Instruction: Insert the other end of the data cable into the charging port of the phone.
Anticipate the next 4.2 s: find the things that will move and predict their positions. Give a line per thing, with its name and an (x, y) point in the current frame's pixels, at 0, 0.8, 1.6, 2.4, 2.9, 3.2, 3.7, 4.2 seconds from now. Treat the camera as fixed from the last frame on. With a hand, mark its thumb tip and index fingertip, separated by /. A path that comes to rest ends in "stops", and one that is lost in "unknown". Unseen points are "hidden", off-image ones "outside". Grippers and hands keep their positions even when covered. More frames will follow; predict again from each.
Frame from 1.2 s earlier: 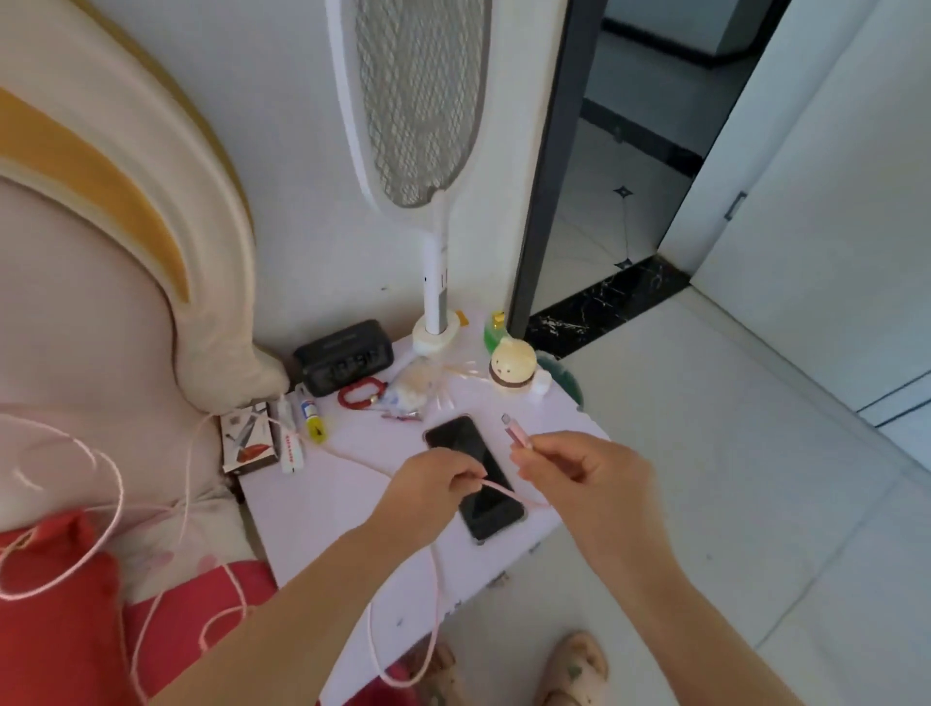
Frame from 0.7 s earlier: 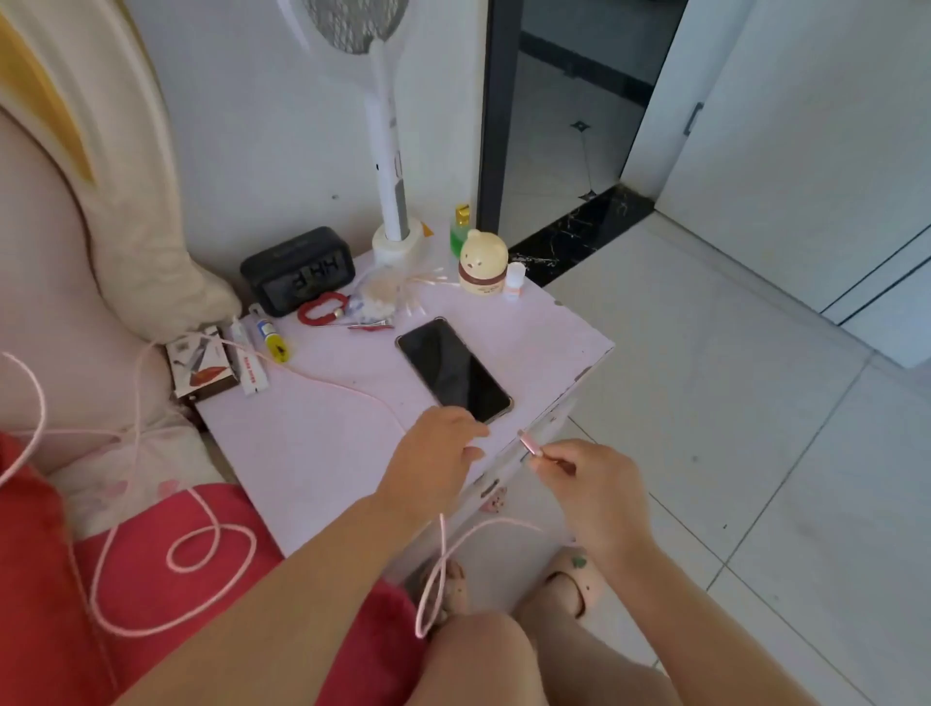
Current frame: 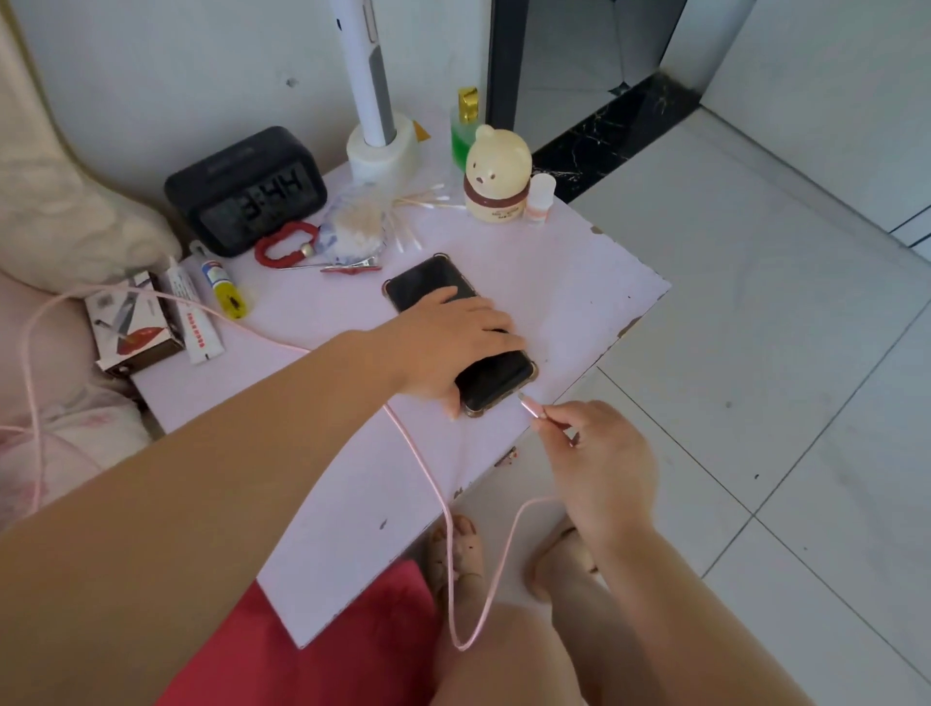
pink charging cable: (535, 410) (531, 413) (532, 406) (536, 390) (538, 387) (539, 390) (529, 388) (535, 393)
left hand: (465, 407)/(529, 342) (477, 422)/(522, 355) (479, 421)/(522, 351) (485, 417)/(518, 342) (490, 415)/(510, 344) (488, 398)/(483, 294) (431, 356)/(391, 268) (435, 357)/(400, 280)
right hand: (538, 407)/(537, 411) (538, 425)/(545, 433) (541, 414)/(551, 421) (553, 399)/(560, 407) (552, 400)/(560, 401) (536, 391)/(543, 365) (476, 397)/(523, 314) (480, 403)/(526, 321)

